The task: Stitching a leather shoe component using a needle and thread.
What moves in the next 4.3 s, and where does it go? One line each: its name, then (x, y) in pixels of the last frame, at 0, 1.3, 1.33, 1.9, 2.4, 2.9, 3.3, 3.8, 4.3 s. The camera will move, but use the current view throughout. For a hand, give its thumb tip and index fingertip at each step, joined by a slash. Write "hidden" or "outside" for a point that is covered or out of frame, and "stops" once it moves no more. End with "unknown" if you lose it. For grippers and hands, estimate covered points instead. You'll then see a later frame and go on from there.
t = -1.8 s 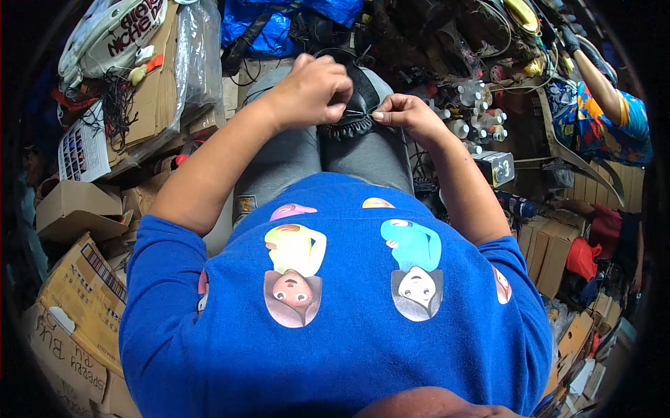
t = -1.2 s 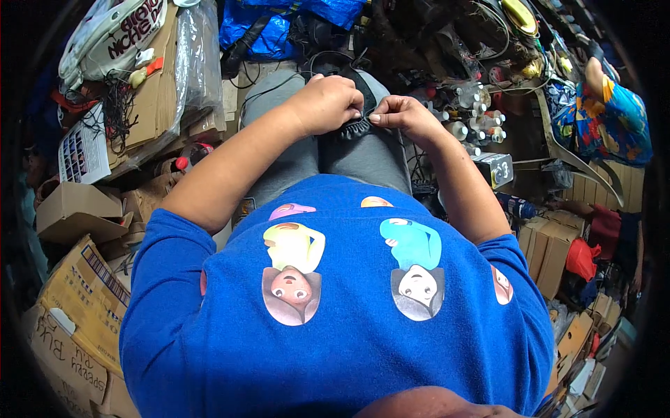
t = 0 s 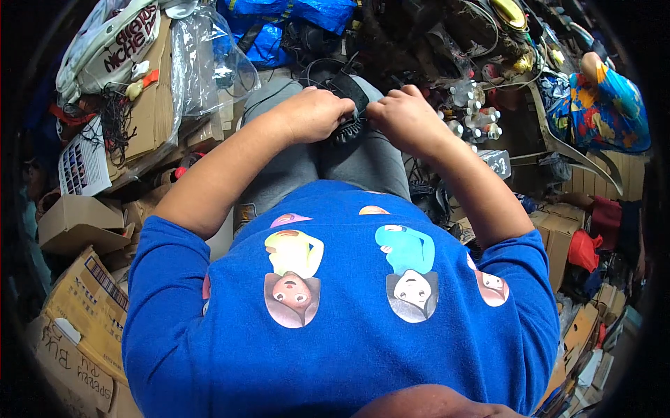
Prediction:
black leather shoe upper: (343, 102) (329, 96) (329, 96) (336, 101) (337, 106) (336, 111) (331, 116) (322, 111) (322, 111)
metal sewing needle: hidden (465, 147) (476, 158) (365, 106) (359, 125) (351, 131) (344, 129) hidden hidden
black stitching thread: (270, 94) (208, 96) (209, 99) (384, 122) (363, 132) (353, 135) (352, 132) (314, 132) (397, 144)
left hand: (338, 120)/(341, 116) (101, 113)/(100, 106) (79, 122)/(76, 117) (349, 111)/(353, 99) (346, 120)/(354, 115) (340, 131)/(355, 129) (342, 121)/(351, 117) (293, 147)/(290, 134) (242, 57)/(235, 87)
right hand: (378, 122)/(380, 119) (476, 159)/(474, 154) (487, 167)/(487, 163) (377, 110)/(374, 102) (367, 131)/(365, 123) (373, 134)/(362, 132) (371, 131)/(357, 127) (460, 113)/(448, 115) (425, 161)/(436, 169)

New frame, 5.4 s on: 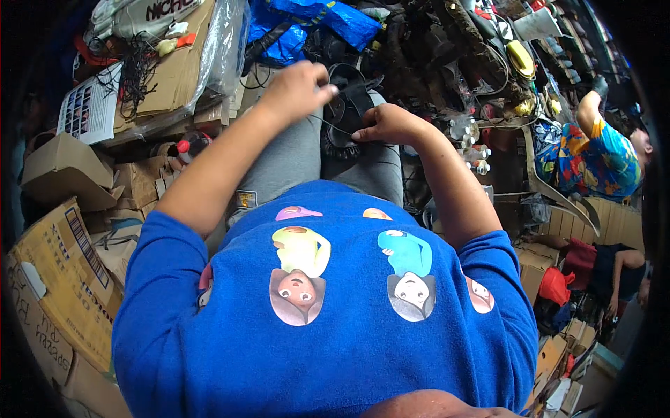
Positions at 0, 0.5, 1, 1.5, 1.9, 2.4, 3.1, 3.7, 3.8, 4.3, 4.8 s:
black leather shoe upper: (345, 113) (363, 99) (357, 104) (360, 113) (357, 111) stops
metal sewing needle: hidden hidden hidden hidden (382, 142) (379, 137) (374, 131) (371, 127) (368, 127) (366, 126) (374, 133)
black stitching thread: (335, 126) (315, 123) (280, 93) (372, 142) (376, 149) (383, 146) (381, 145) (382, 144) (381, 144) (377, 142) (383, 146)
left hand: (338, 99)/(322, 89) (319, 79)/(314, 72) (357, 160)/(351, 141) (373, 133)/(370, 124) (373, 133)/(367, 124) (371, 131)/(368, 127) (362, 127)/(372, 128) (361, 126)/(373, 129) (360, 125)/(372, 128) (356, 125)/(371, 130) (365, 136)/(376, 132)
right hand: (357, 139)/(368, 133) (369, 144)/(378, 149) (366, 134)/(374, 134) (373, 150)/(381, 152) (385, 148)/(393, 160) (395, 161)/(409, 169) (397, 148)/(384, 136) (396, 143)/(382, 132) (395, 145)/(381, 133) stops

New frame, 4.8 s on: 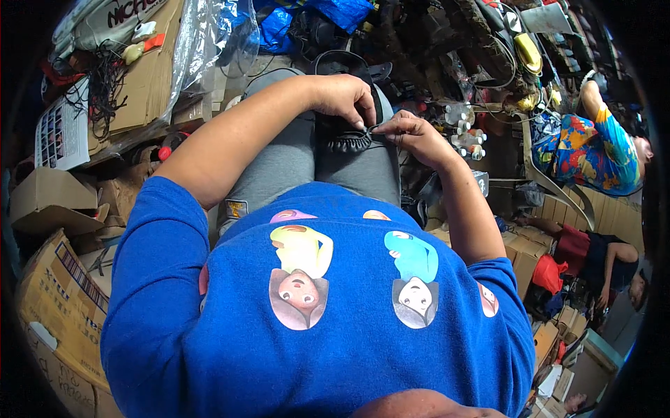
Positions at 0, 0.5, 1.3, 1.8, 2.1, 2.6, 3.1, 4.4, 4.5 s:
metal sewing needle: hidden hidden (341, 133) (350, 128) (351, 128) (348, 129) hidden (376, 130) hidden
black stitching thread: (377, 141) (332, 126) (261, 103) (262, 100) (262, 98) (264, 99) (265, 100) (269, 95) (269, 95)
left hand: (358, 131)/(370, 126) (344, 93)/(364, 90) (317, 134)/(325, 128) (332, 126)/(344, 125) (332, 127)/(342, 126) (339, 132)/(346, 126) (347, 134)/(344, 126) (341, 126)/(343, 122) (339, 126)/(342, 123)
right hand: (389, 141)/(376, 132) (376, 138)/(373, 131) (380, 156)/(369, 140) (394, 146)/(372, 133) (388, 143)/(371, 133) (377, 147)/(367, 133) (367, 137)/(365, 129) (391, 131)/(392, 127) (383, 135)/(381, 133)

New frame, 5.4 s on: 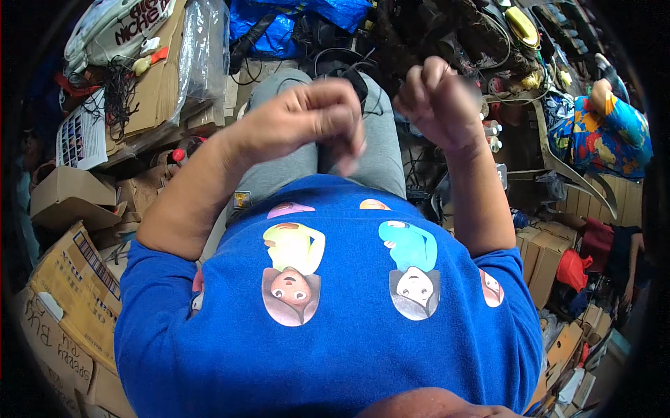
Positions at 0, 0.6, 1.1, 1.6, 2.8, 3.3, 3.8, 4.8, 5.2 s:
black leather shoe upper: (343, 82) (343, 82) (345, 101) (345, 99) (340, 97) (340, 97) (340, 97) (344, 104) (342, 107)
metal sewing needle: hidden (469, 178) (366, 118) (359, 121) hidden hidden hidden (399, 119) (363, 122)
black stitching thread: (375, 104) (402, 138) (382, 135) (370, 131) (322, 117) (369, 126) (374, 126) (380, 134) (373, 137)
left hand: (341, 118)/(344, 128) (148, 93)/(147, 84) (352, 115)/(353, 107) (345, 119)/(359, 117) (288, 130)/(284, 120) (254, 22)/(245, 48) (341, 140)/(339, 113) (363, 118)/(358, 108) (355, 116)/(362, 113)
right hand: (443, 81)/(430, 83) (475, 186)/(473, 177) (375, 121)/(372, 112) (375, 134)/(368, 122) (469, 126)/(454, 129) (421, 168)/(430, 174) (406, 110)/(407, 82) (405, 140)/(413, 143) (389, 137)/(376, 124)

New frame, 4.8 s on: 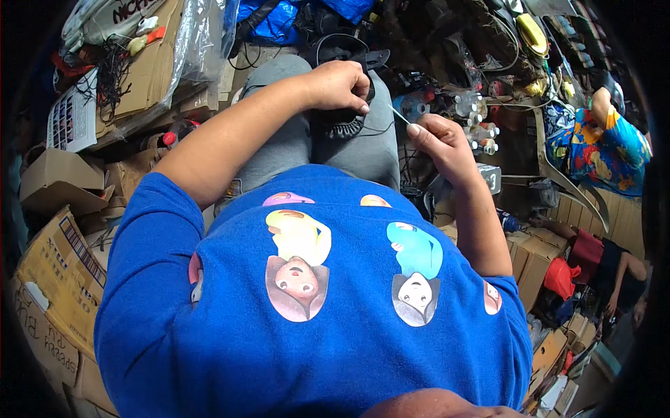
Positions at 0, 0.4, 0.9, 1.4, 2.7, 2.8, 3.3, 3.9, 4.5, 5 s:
metal sewing needle: hidden hidden hidden hidden (347, 116) (349, 117) (346, 117) (368, 116) (390, 115) (408, 101)
metal sewing needle: (399, 115) (362, 116) (365, 118) (361, 116) (359, 114) (359, 114) hidden hidden hidden hidden
black stitching thread: (379, 130) (371, 132) (371, 127) (369, 126) (260, 88) (260, 88) (256, 100) (265, 87) (379, 134) (266, 84)
left hand: (362, 112)/(358, 102) (354, 109)/(361, 107) (360, 112)/(370, 109) (349, 115)/(365, 111) (324, 115)/(338, 112) (328, 115)/(340, 113) (330, 120)/(341, 112) (345, 120)/(341, 113) (340, 113)/(344, 110) (334, 111)/(339, 108)
right hand: (404, 137)/(412, 140) (387, 133)/(375, 119) (387, 130)/(376, 120) (373, 126)/(367, 117) (387, 129)/(368, 120) (384, 129)/(367, 120) (373, 132)/(365, 116) (365, 119)/(368, 118) (402, 118)/(403, 118) (378, 117)/(378, 113)

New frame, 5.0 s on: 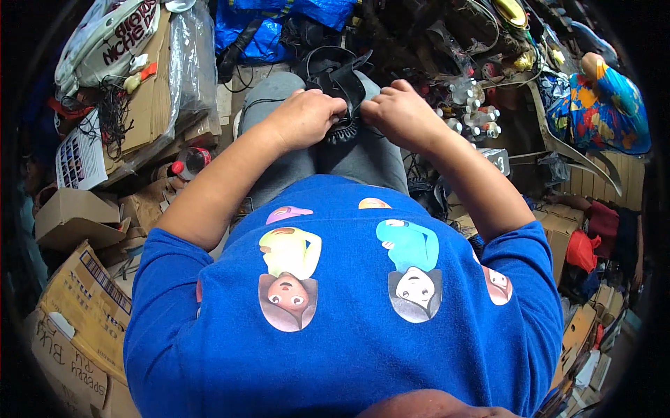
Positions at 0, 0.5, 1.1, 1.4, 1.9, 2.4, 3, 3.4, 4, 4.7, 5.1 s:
metal sewing needle: (401, 98) (416, 81) (476, 155) (420, 122) (364, 117) (357, 119) (354, 114) hidden hidden hidden hidden
black stitching thread: (262, 102) (292, 104) (278, 109) (291, 108) (382, 138) (365, 126) (261, 104) (299, 101) (283, 100) (249, 106) (322, 129)
left hand: (331, 118)/(336, 115) (252, 92)/(254, 92) (109, 131)/(106, 127) (256, 99)/(269, 78) (352, 115)/(355, 106) (343, 118)/(358, 116) (341, 110)/(343, 93) (242, 60)/(241, 81) (221, 68)/(230, 72) (319, 136)/(319, 123) (315, 72)/(295, 66)
right hand: (375, 118)/(374, 115) (423, 79)/(419, 84) (484, 157)/(483, 153) (432, 131)/(431, 124) (373, 120)/(369, 114) (380, 127)/(369, 120) (376, 122)/(373, 118) (444, 130)/(438, 123) (461, 115)/(459, 102) (374, 122)/(376, 107) (340, 138)/(359, 137)

